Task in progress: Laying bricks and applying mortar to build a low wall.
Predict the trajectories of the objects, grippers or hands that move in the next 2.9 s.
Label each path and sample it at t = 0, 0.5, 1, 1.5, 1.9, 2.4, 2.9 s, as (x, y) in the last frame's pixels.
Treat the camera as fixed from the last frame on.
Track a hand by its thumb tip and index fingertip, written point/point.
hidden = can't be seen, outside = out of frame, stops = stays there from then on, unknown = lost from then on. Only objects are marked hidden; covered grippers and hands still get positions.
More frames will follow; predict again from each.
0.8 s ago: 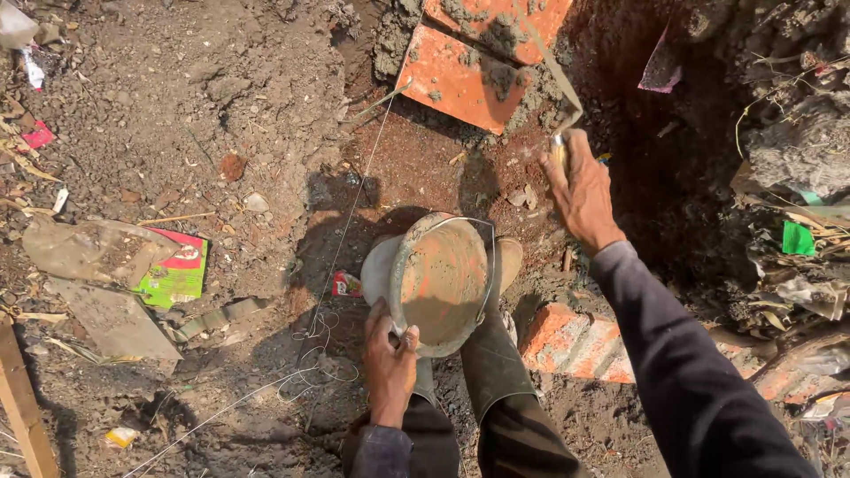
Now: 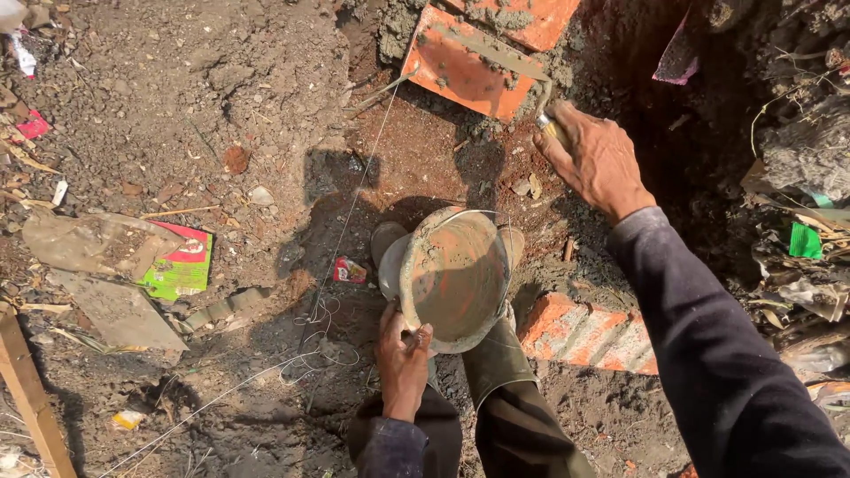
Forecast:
mortar-stained bucket: (452, 279) (447, 276) (439, 273) (442, 270) (451, 274) (518, 333) (638, 466)
metal trowel with yellow handle: (527, 72) (569, 52) (532, 50) (531, 49) (561, 72) (512, 334) outside
left hand: (429, 322)/(408, 299) (424, 317)/(411, 297) (418, 323)/(399, 301) (422, 325)/(404, 306) (426, 330)/(412, 310) (462, 402)/(453, 368) outside/(600, 455)
right hand: (543, 131)/(562, 129) (548, 111)/(565, 110) (515, 112)/(535, 109) (525, 110)/(545, 111) (543, 148)/(558, 145) (590, 394)/(604, 357) outside

